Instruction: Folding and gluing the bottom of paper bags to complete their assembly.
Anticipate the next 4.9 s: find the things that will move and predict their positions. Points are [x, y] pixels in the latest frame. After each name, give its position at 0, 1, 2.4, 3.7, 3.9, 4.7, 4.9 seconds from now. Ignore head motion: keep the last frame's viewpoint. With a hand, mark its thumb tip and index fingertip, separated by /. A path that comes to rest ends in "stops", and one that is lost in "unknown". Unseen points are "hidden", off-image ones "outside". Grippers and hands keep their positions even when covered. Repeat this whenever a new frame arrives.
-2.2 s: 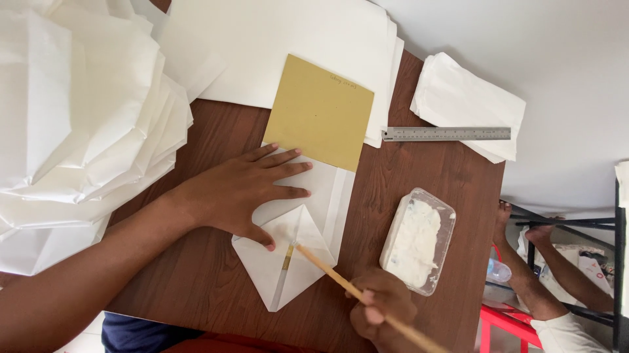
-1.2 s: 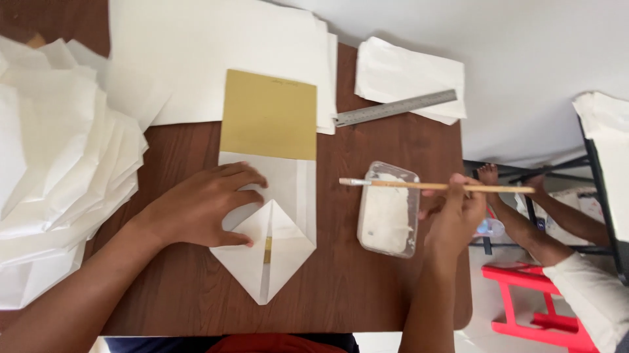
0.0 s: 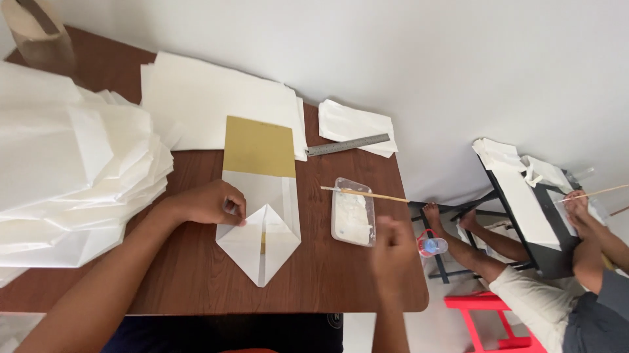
left hand: [243, 225]/[240, 225] [243, 220]/[243, 223] [261, 250]/[236, 235] [243, 225]/[228, 218] [244, 224]/[229, 216] [242, 222]/[231, 215] [238, 229]/[233, 223]
right hand: [387, 221]/[381, 236] [285, 224]/[281, 224] [282, 227]/[278, 224] [273, 230]/[279, 219] [263, 236]/[278, 217] [268, 240]/[286, 216] [281, 227]/[289, 216]

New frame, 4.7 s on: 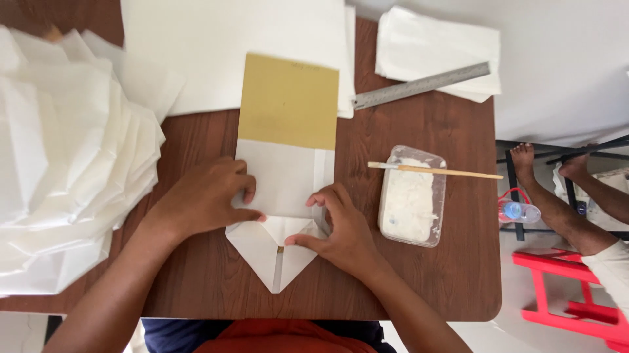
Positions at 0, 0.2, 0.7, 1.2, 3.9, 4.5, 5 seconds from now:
white paper bag with yellow cardboard insert: [285, 171] [288, 173] [287, 178] [294, 179] [299, 232] [294, 219] [299, 220]
wooden glue brush: [434, 171] [434, 171] [434, 171] [434, 171] [434, 171] [443, 171] [508, 215]
left hand: [254, 214]/[242, 206] [249, 227]/[243, 218] [247, 267]/[218, 235] [272, 225]/[236, 217] unknown
right hand: [286, 241]/[312, 206] [304, 224]/[315, 208] [299, 256]/[285, 250] [337, 217]/[329, 202] [459, 215]/[450, 217] [493, 162]/[475, 165] [561, 227]/[523, 217]

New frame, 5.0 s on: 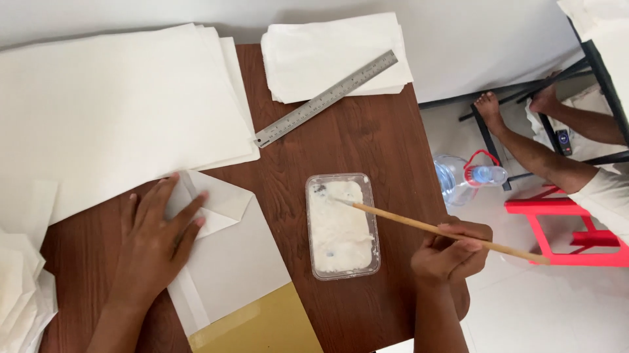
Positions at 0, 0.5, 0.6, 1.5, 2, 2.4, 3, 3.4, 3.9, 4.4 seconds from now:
white paper bag with yellow cardboard insert: [234, 284] [235, 285] [235, 281] [231, 270] [231, 271] [234, 277] [229, 261] [230, 261] stops
wooden glue brush: [432, 228] [435, 210] [447, 222] [430, 246] [432, 248] [427, 244] [427, 243] [420, 245] [419, 248] [407, 247]
left hand: [197, 220]/[199, 191] [199, 222]/[166, 195] [201, 224]/[164, 192] [173, 160]/[174, 172] [163, 169]/[157, 174] [185, 176]/[182, 178] [179, 164]/[161, 159] [224, 215]/[205, 168] [218, 216]/[205, 172] [216, 234]/[198, 207]
right hand: [479, 238]/[448, 227] [455, 208]/[433, 209] [465, 223]/[442, 218] [439, 248]/[413, 237] [440, 247]/[417, 238] [434, 240]/[413, 233] [434, 242]/[412, 232] [428, 244]/[407, 232] [424, 248]/[403, 234] [420, 245]/[393, 236]

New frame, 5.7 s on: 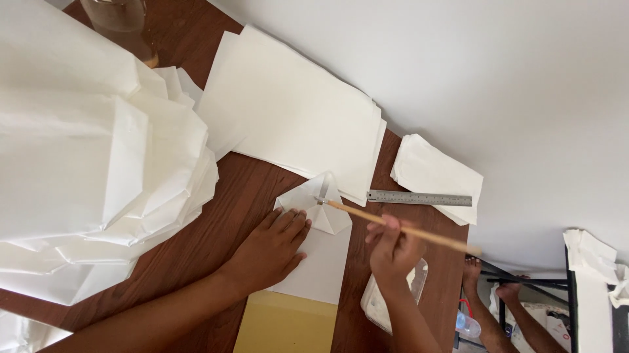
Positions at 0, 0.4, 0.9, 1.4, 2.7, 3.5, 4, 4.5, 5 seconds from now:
wooden glue brush: [393, 225] [392, 227] [390, 218] [366, 243] [391, 218] [411, 226] [410, 217] [410, 200] [408, 216]
left hand: [305, 254]/[307, 229] [306, 255]/[309, 222] [306, 254]/[310, 223] [307, 254]/[310, 222] [306, 256]/[309, 223] [319, 248]/[319, 214] stops
right hand: [393, 221]/[379, 221] [386, 221]/[379, 216] [384, 214]/[373, 214] [359, 238]/[360, 231] [386, 212]/[378, 212] [416, 220]/[396, 221] [411, 215]/[397, 210] [418, 196]/[400, 202] [409, 211]/[394, 213]

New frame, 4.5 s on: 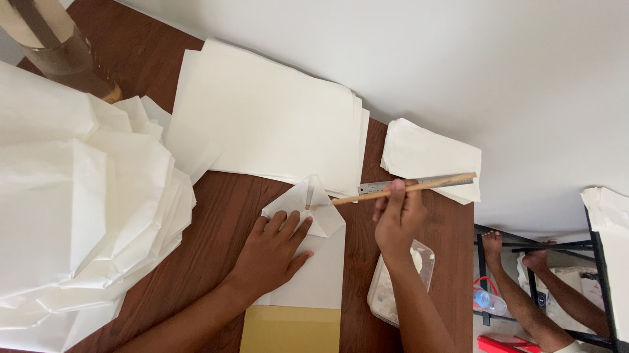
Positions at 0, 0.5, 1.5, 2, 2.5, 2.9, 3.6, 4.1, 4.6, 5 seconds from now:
wooden glue brush: [395, 190] [395, 207] [401, 210] [395, 195] [407, 205] [399, 195] [383, 188] [504, 217] [443, 271] [430, 274]
left hand: [311, 252]/[307, 218] [310, 252]/[307, 218] [310, 252]/[307, 219] [309, 252]/[308, 219] [310, 252]/[307, 219] [309, 253]/[308, 220] [307, 250]/[302, 218] [293, 254]/[299, 233] outside outside
right hand: [401, 185]/[385, 193] [394, 202]/[380, 206] [398, 204]/[384, 211] [396, 191]/[386, 192] [409, 200]/[389, 205] [407, 189]/[391, 196] [385, 184]/[376, 190] [524, 210]/[504, 215] [468, 272]/[455, 275] [443, 288]/[431, 298]

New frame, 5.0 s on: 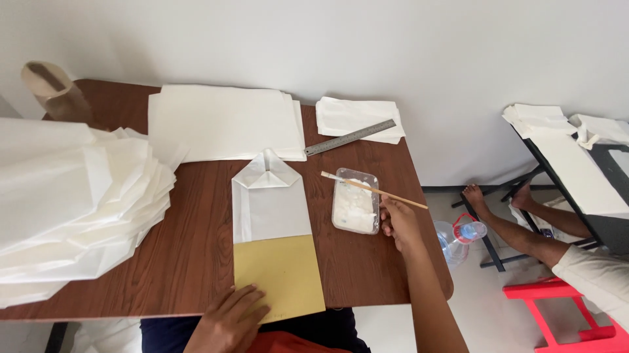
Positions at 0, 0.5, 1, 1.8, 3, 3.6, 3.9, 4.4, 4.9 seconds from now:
white paper bag with yellow cardboard insert: [272, 226] [225, 299] [223, 293] [243, 200] stops
left hand: [255, 317]/[267, 308] [154, 309]/[170, 313] [128, 226]/[124, 262] [210, 261]/[231, 247] [228, 276]/[232, 278] [226, 278]/[222, 276] [228, 273]/[225, 272] [234, 263]/[231, 264] [237, 258]/[231, 269]
right hand: [384, 193]/[381, 207] [373, 235]/[374, 242] [309, 247]/[308, 239] [282, 196]/[287, 177] [265, 290]/[270, 268] [273, 272]/[273, 272] [274, 273]/[275, 273] [262, 265]/[267, 266] [262, 261]/[266, 264]

